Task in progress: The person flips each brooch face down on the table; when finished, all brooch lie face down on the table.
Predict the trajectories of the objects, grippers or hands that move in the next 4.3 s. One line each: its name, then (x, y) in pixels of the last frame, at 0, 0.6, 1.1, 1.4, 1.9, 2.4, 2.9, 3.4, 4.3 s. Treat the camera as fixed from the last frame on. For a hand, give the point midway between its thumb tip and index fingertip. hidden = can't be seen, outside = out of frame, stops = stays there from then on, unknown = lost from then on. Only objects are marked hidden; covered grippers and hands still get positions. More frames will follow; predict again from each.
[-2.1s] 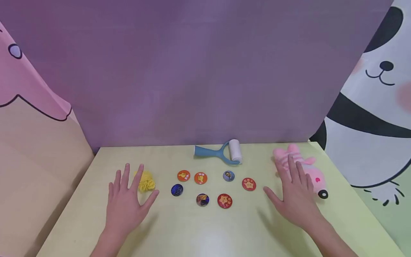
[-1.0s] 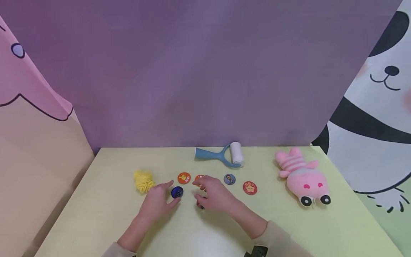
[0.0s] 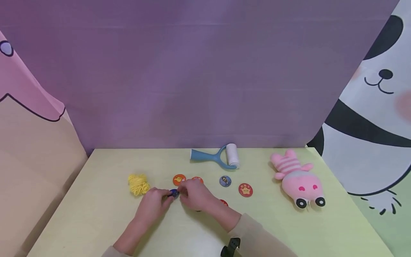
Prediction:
dark blue round brooch with white back: (174, 193) (176, 187) (176, 185) (176, 184) (175, 188) (173, 191) (174, 194) (176, 198) (175, 201)
left hand: (182, 194) (183, 185) (184, 184) (185, 185) (184, 187) (182, 191) (183, 194) (185, 196) (184, 200)
right hand: (189, 192) (189, 185) (189, 181) (187, 179) (186, 185) (184, 189) (185, 192) (186, 196) (186, 197)

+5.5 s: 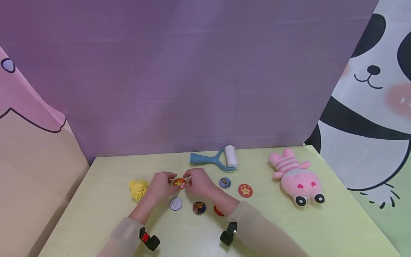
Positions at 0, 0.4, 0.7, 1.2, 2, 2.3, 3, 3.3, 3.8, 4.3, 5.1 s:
orange round brooch with white back: (180, 183) (179, 184) (179, 184) (180, 181) (179, 173) (175, 165) (178, 166) (179, 167) (179, 172) (179, 179) (179, 186)
left hand: (188, 179) (187, 182) (187, 183) (188, 180) (186, 173) (182, 164) (183, 163) (186, 167) (188, 172) (187, 178) (187, 185)
right hand: (193, 181) (194, 184) (194, 184) (191, 179) (189, 173) (187, 166) (189, 160) (190, 162) (191, 167) (190, 179) (190, 184)

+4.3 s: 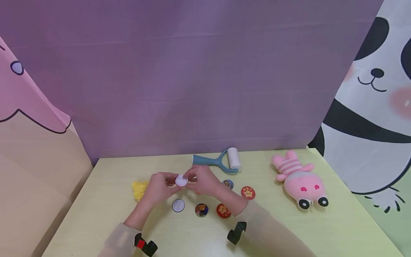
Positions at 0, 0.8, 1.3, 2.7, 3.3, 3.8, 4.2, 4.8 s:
orange round brooch with white back: hidden hidden hidden (200, 190) (198, 186) (198, 178) stops
left hand: (190, 180) (189, 187) (190, 187) (206, 188) (205, 183) (203, 174) (203, 171) (204, 170)
right hand: (193, 180) (192, 185) (194, 185) (210, 188) (210, 186) (210, 179) (212, 174) (212, 170)

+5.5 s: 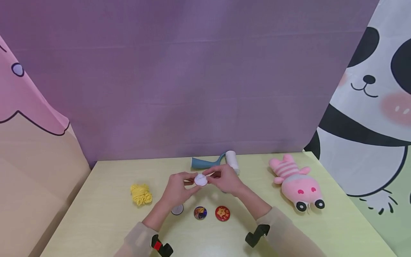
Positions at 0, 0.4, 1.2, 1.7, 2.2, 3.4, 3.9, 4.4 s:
orange round brooch with white back: (201, 180) (201, 182) (201, 190) stops
left hand: (209, 179) (207, 181) (209, 189) (209, 190) (208, 191) (204, 211) (207, 210) (207, 207)
right hand: (212, 175) (211, 181) (211, 189) (211, 190) (212, 189) (214, 208) stops

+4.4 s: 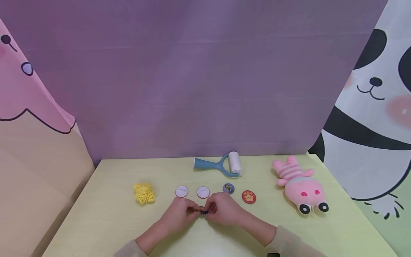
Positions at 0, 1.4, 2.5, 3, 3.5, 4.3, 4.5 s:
dark multicolored round brooch with white back: (204, 211) (201, 195) (202, 205) (202, 209) stops
left hand: (209, 207) (207, 191) (210, 202) (210, 207) (209, 209) (214, 207) (221, 208)
right hand: (214, 211) (212, 191) (213, 203) (212, 208) (210, 209) (226, 198) (232, 200)

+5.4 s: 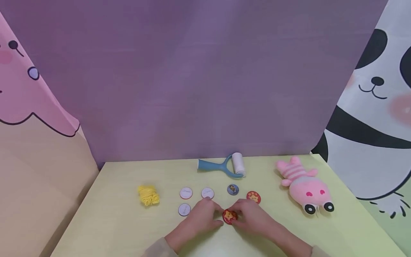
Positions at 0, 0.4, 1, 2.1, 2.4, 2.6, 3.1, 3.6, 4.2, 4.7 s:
red star brooch with white back: (229, 216) (229, 216) (229, 216) (228, 200) (226, 198) (226, 197) (227, 197) (228, 197) (229, 199) (229, 201)
left hand: (231, 215) (232, 214) (232, 214) (231, 197) (230, 194) (229, 193) (229, 193) (230, 193) (232, 195) (235, 199)
right hand: (236, 213) (237, 214) (237, 215) (237, 199) (238, 197) stops

